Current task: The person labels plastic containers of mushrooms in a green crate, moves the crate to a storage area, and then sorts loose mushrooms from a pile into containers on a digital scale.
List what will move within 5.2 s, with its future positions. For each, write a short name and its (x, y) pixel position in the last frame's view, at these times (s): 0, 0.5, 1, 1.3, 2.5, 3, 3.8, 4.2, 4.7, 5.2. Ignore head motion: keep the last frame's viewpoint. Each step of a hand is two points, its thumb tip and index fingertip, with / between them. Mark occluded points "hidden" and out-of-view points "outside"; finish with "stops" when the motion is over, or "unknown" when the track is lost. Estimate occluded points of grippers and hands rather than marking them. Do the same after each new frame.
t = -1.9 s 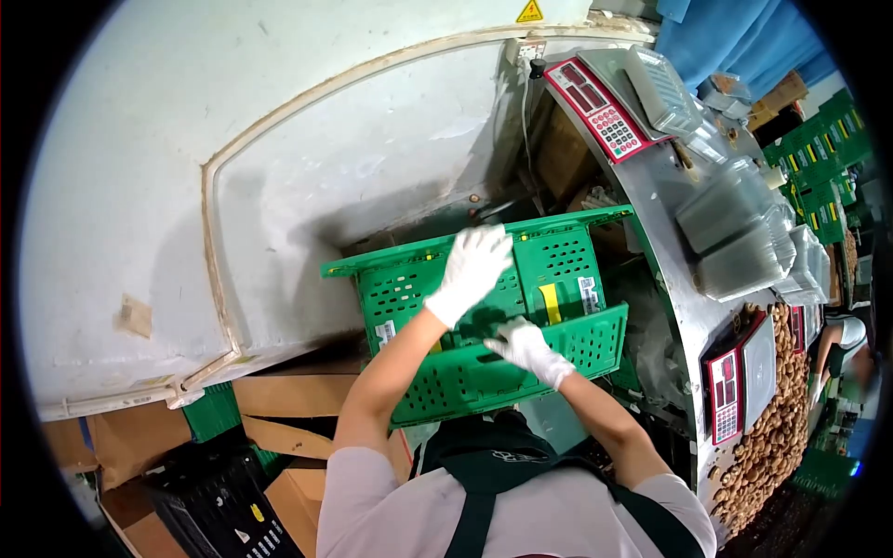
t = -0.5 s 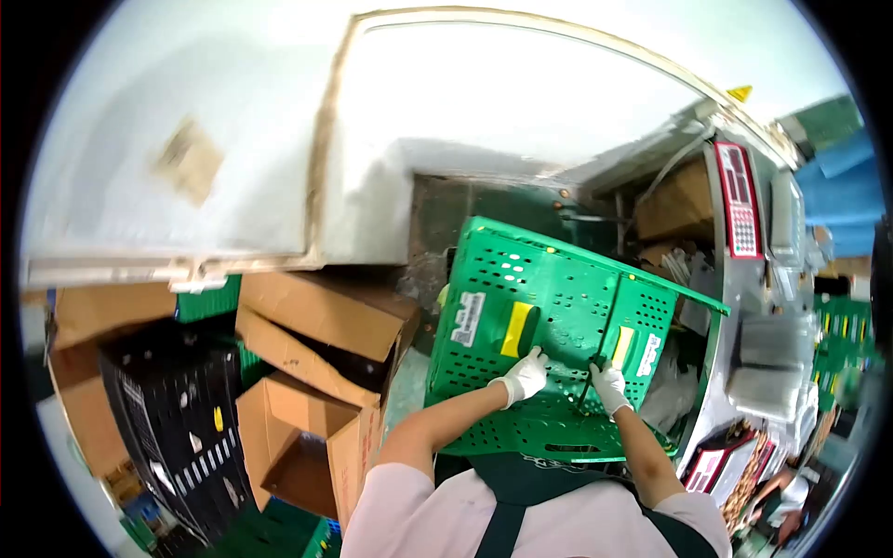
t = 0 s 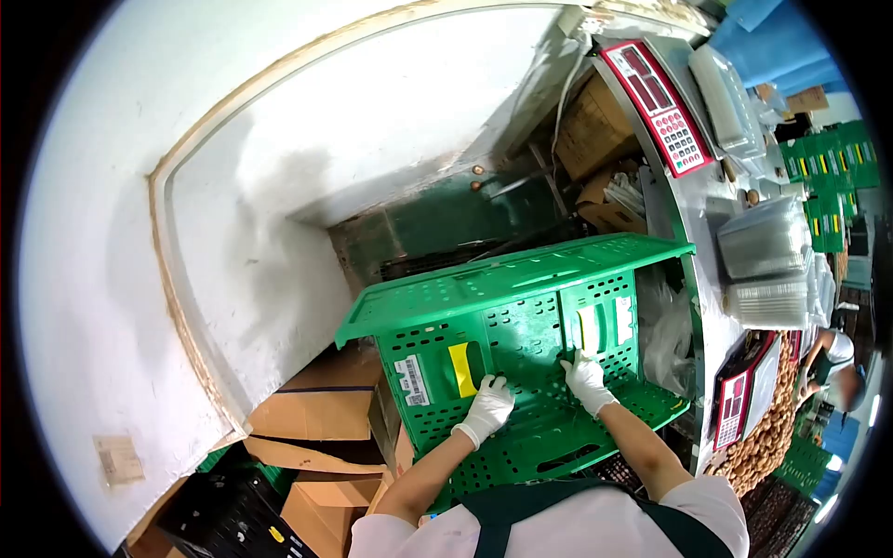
green folding crate: (516, 356) (519, 348) (552, 364) (558, 359) (653, 261) stops
short stack of clear plastic containers: hidden hidden hidden hidden (789, 256) (789, 256) (777, 186) stops
clear plastic container: hidden hidden hidden hidden (770, 163) (770, 163) (770, 163) (770, 163) (770, 163) (755, 136)
left hand: (504, 404)/(502, 402) (510, 403)/(502, 405) (420, 451)/(407, 468) (494, 476)/(484, 476) (797, 369)/(801, 363) (791, 302)/(797, 294) (788, 211)/(786, 202) (800, 207)/(798, 196) (821, 202)/(816, 188) (746, 159)/(742, 140)
right hand: (560, 363)/(577, 357) (562, 366)/(582, 362) (683, 357)/(694, 346) (710, 405)/(716, 399) (665, 479)/(663, 480) (669, 471)/(666, 473) (690, 460)/(683, 463) (699, 448)/(692, 452) (700, 442)/(694, 445) (712, 418)/(706, 423)

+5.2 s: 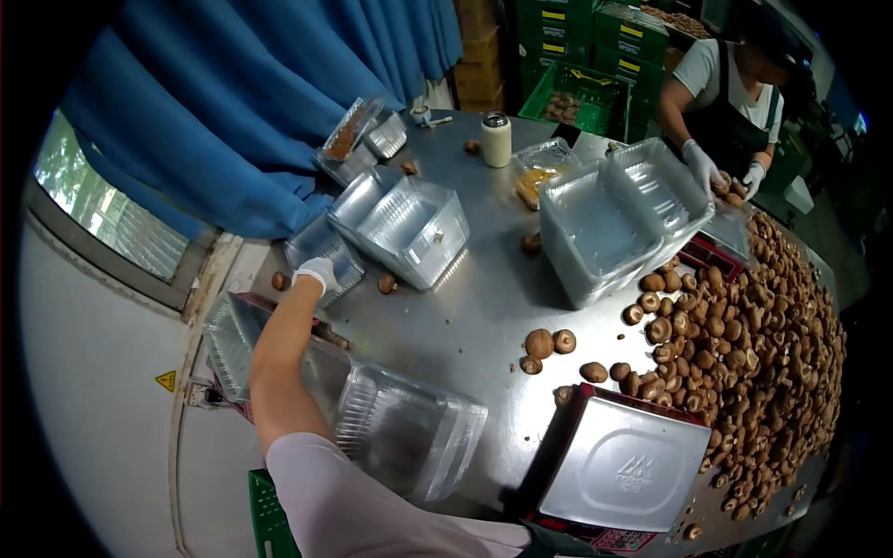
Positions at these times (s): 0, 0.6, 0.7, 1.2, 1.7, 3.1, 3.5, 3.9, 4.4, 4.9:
short stack of clear plastic containers: (405, 226) (405, 226) (405, 226) (405, 226) (404, 229) (312, 252) (314, 245) stops
clear plastic container: (324, 255) (306, 245) (289, 235) (396, 194) (396, 202) hidden hidden hidden hidden hidden
clear plastic clamshell container: (343, 414) (343, 414) (343, 414) (343, 414) (343, 414) (343, 414) (336, 408) (384, 412) (370, 355) (337, 405)
left hand: (340, 290)/(326, 276) (313, 243)/(303, 231) (318, 216)/(308, 203) (455, 203)/(445, 193) (444, 209)/(430, 192) (383, 239)/(366, 228) (443, 480)/(420, 459) (456, 496)/(448, 478) (399, 403)/(399, 404) (485, 536)/(477, 517)
right hand: (640, 495)/(643, 497) (643, 485)/(647, 486) (644, 485)/(647, 486) (648, 482)/(651, 483) (648, 486)/(650, 487) (644, 520)/(645, 521) (632, 545)/(632, 544) outside outside outside

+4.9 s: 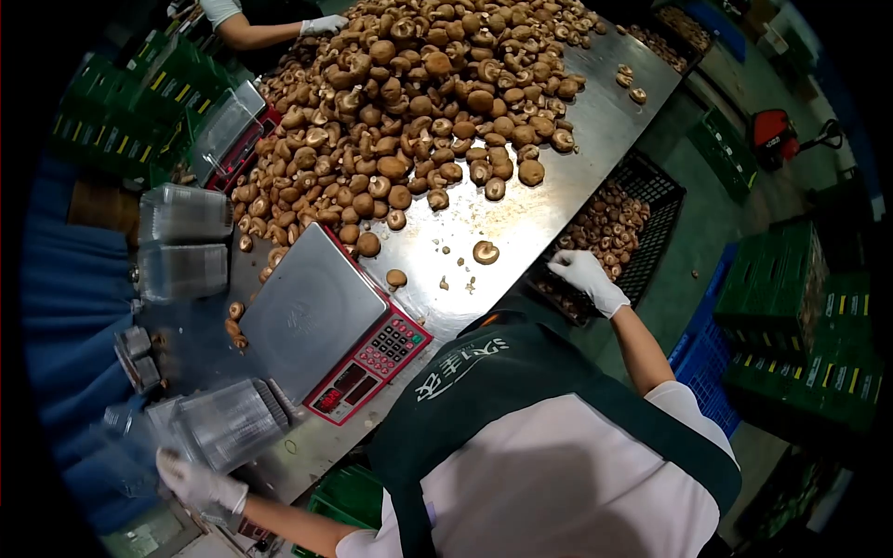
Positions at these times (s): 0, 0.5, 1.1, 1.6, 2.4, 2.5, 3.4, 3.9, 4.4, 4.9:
clear plastic clamshell container: (137, 453) (288, 342) stops
upturned brown mushroom: (484, 252) (470, 231) (454, 212) (454, 212) (454, 212) (454, 212) (454, 212) (454, 212) hidden hidden
small brown mushroom: (396, 278) (396, 278) (396, 278) (396, 278) (396, 278) (396, 278) (465, 214) (456, 204) (456, 204) hidden
left hand: (165, 451)/(163, 447) (321, 361)/(314, 358) (394, 260)/(385, 252) (383, 273)/(378, 267) (342, 262)/(335, 256) (348, 278)/(339, 273) (460, 209)/(459, 200) (395, 169)/(373, 160) (420, 199)/(396, 167) (469, 271)/(460, 254)
right hand: (549, 269)/(554, 265) (474, 244)/(470, 235) (437, 273)/(421, 246) (506, 257)/(495, 249) (405, 222)/(401, 218) (392, 225)/(392, 223) (538, 182)/(528, 168) (592, 169)/(588, 157) (442, 174)/(425, 138) (496, 228)/(477, 214)

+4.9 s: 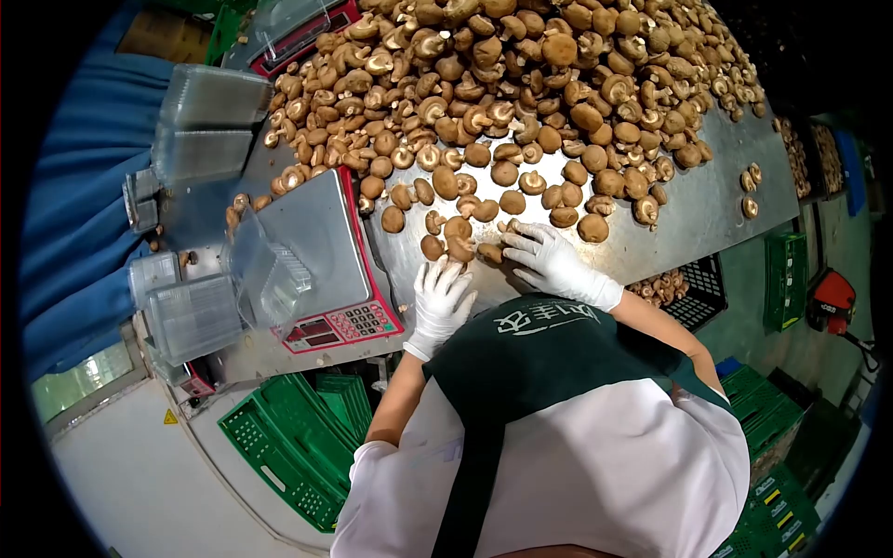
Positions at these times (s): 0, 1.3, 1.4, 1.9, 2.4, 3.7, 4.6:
left hand: (470, 292)/(469, 275) (416, 226)/(421, 211) (404, 227)/(413, 214) (469, 219)/(452, 199) (455, 220)/(458, 195) (516, 251)/(531, 226) (477, 290)/(453, 247)
right hand: (519, 270)/(507, 247) (502, 214)/(484, 193) (505, 205)/(487, 189) (474, 191)/(473, 180) (507, 194)/(481, 201) (588, 253)/(589, 233) (495, 211)/(489, 190)

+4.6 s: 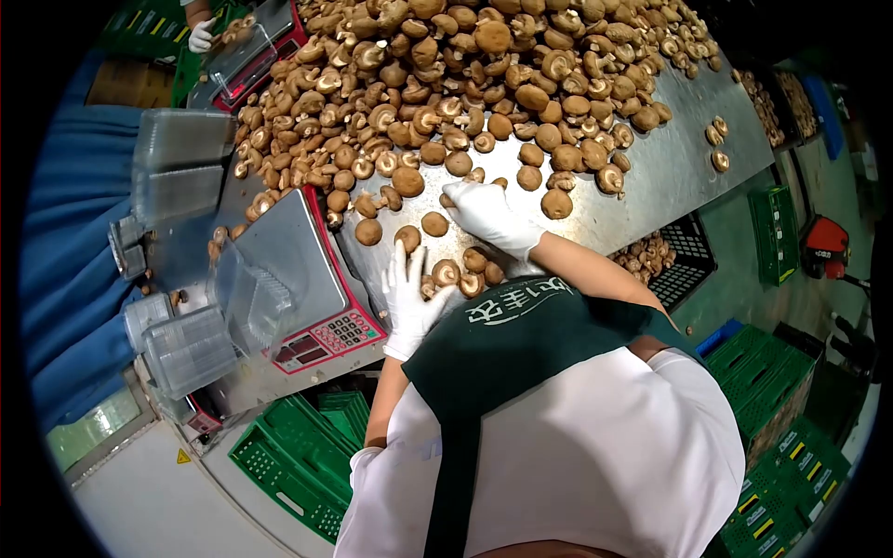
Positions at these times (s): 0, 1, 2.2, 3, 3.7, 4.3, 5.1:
large brown mushroom: (557, 204) (557, 204) (557, 204) (592, 247) hidden hidden hidden
left hand: (450, 285)/(419, 246) (475, 288)/(480, 254) (516, 223)/(517, 210) (526, 197)/(526, 161) (522, 222)/(521, 199) (499, 233)/(495, 208) (441, 284)/(409, 248)
right hand: (457, 205)/(448, 185) (497, 165)/(484, 168) (681, 220)/(688, 216) (588, 259)/(597, 245) (555, 207)/(571, 163) (577, 203)/(585, 175) (579, 214)/(576, 199)

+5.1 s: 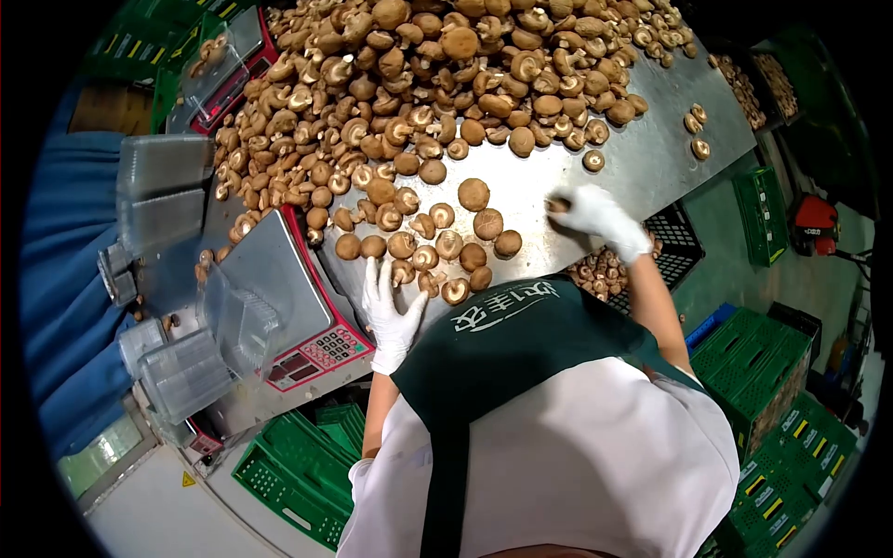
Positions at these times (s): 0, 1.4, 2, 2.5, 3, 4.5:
left hand: (424, 294)/(389, 262) (510, 262)/(495, 215) (458, 211)/(429, 163) (451, 253)/(444, 231) (444, 196)/(432, 170) (536, 223)/(538, 192)
right hand: (556, 214)/(553, 200) (503, 246)/(488, 240) (528, 161)/(526, 133) (509, 182)/(506, 173) (459, 170)/(451, 150) (573, 213)/(534, 214)

